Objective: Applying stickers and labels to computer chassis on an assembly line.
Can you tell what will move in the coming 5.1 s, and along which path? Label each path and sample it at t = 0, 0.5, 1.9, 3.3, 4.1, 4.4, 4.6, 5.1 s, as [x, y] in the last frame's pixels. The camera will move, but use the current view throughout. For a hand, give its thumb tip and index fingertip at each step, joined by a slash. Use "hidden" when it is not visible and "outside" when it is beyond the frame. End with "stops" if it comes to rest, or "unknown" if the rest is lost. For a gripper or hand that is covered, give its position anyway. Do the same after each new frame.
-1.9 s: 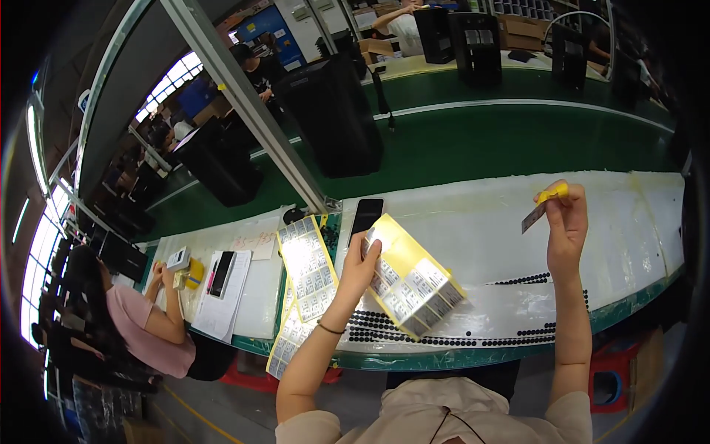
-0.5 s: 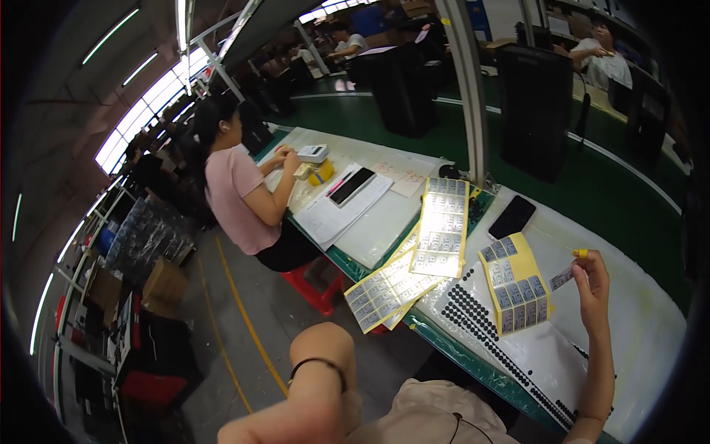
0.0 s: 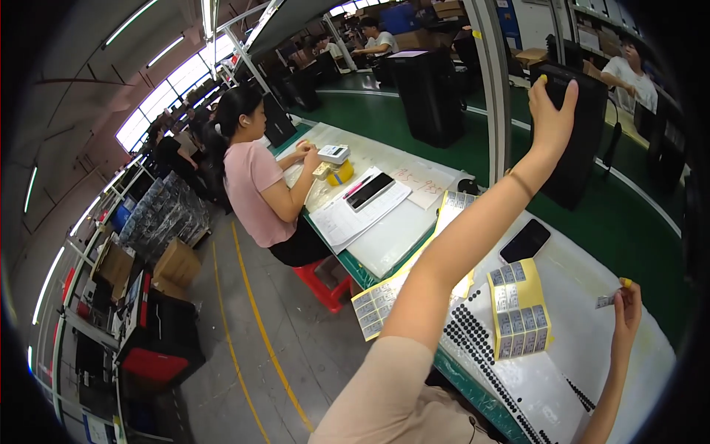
silver product label: [606, 301] [640, 300] [676, 272] hidden hidden hidden hidden hidden
black chassis: [566, 135] [573, 137] [628, 246] [643, 320] [641, 330] [647, 332] [651, 334] [647, 339]
left hand: [573, 89]/[544, 78] [563, 67]/[525, 73] [615, 263]/[611, 199] [585, 385]/[607, 322] [565, 392]/[585, 342] [591, 397]/[615, 305] [617, 393]/[642, 278] [590, 387]/[607, 279]
right hand: [619, 296]/[622, 284] [641, 311]/[652, 293] [665, 297]/[675, 291] unknown

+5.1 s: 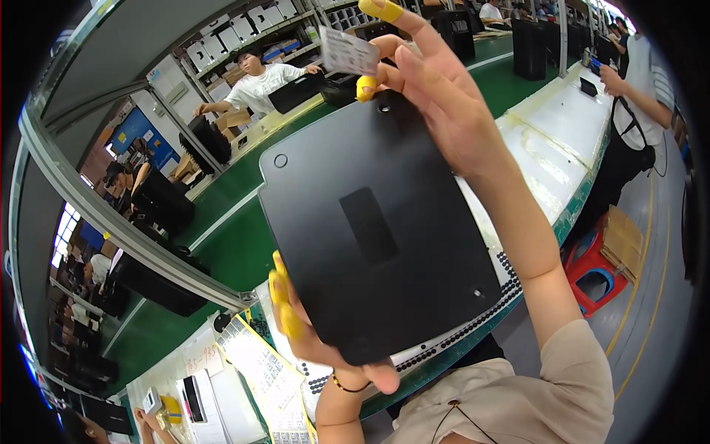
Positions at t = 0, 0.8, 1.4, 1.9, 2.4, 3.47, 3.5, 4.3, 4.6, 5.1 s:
silver product label: [348, 53] [422, 277] [420, 284] [415, 286] [423, 290] hidden hidden hidden hidden hidden
black chassis: [375, 228] [386, 260] [389, 263] [386, 265] [393, 260] [377, 195] [376, 193] [385, 225] stops
left hand: [391, 312]/[281, 282] [424, 384]/[304, 348] [381, 382]/[294, 328] [393, 381]/[304, 335] [398, 373]/[308, 333] [312, 197]/[277, 165] [307, 183]/[280, 157] [361, 358]/[360, 347] [354, 379]/[351, 368] [364, 373]/[362, 361]
right hand: [397, 52]/[370, 16] [398, 286]/[344, 226] [397, 295]/[340, 253] [395, 293]/[337, 249] [400, 285]/[354, 266] [445, 214]/[445, 199] [440, 231]/[440, 218] [423, 354]/[420, 348] [393, 370]/[388, 364] [385, 369]/[381, 363]

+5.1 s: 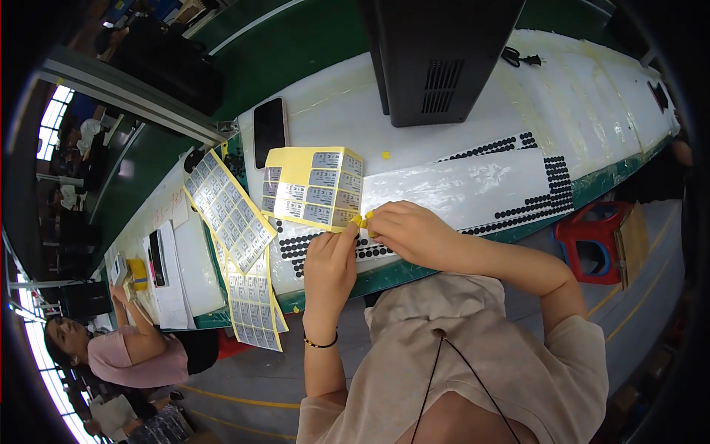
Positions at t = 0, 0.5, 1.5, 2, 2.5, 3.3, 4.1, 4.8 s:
left hand: [350, 243]/[352, 226] [328, 240]/[324, 225] unknown
right hand: [378, 245]/[376, 236] [375, 257]/[365, 247] [368, 244]/[368, 232] [469, 71]/[484, 50] unknown

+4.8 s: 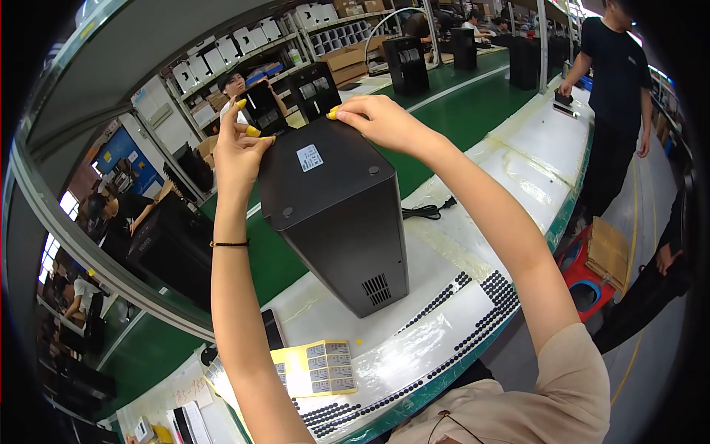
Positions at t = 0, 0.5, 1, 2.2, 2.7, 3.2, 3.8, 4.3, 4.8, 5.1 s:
silver product label: [309, 158] [309, 158] [352, 106] [476, 59] [471, 61] hidden hidden hidden hidden hidden
black chassis: [338, 214] [338, 214] [380, 191] [474, 114] [504, 155] stops
black chassis: [172, 253] [172, 253] [172, 253] [172, 253] [208, 237] [199, 230] [260, 259] [308, 250] [364, 243] [380, 228]
left hand: [270, 141]/[245, 104] [252, 158]/[237, 129] [239, 230]/[232, 210] [280, 245]/[268, 231] [148, 220]/[141, 250] [160, 250]/[155, 243] [295, 282]/[235, 248] [364, 300]/[284, 284] [406, 325]/[333, 308] [300, 358]/[272, 350]
right hand: [341, 118]/[338, 116] [363, 132]/[361, 114] [383, 130]/[399, 87] [486, 74]/[501, 62] [421, 107]/[423, 93] [290, 203]/[290, 230] [334, 204]/[316, 219] [362, 202]/[347, 206] [415, 255]/[406, 242] [433, 251]/[425, 231]

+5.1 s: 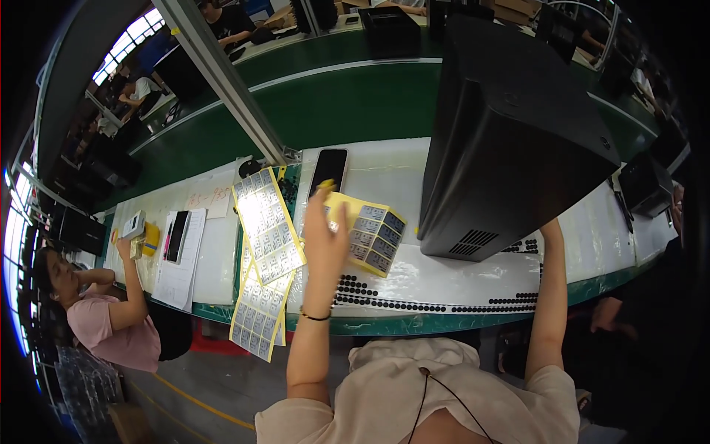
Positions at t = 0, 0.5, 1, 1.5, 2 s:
yellow label sheet, partly used: [364, 233] [359, 234] [391, 283] [427, 281] [432, 298]
left hand: [353, 212]/[329, 189] [333, 233]/[312, 209] [394, 298]/[376, 253] [431, 294]/[425, 257] [434, 297]/[441, 271]
right hand: [521, 203]/[525, 182] [571, 214]/[580, 196] [428, 289]/[437, 276] [434, 292]/[446, 277] [450, 274]/[447, 279]

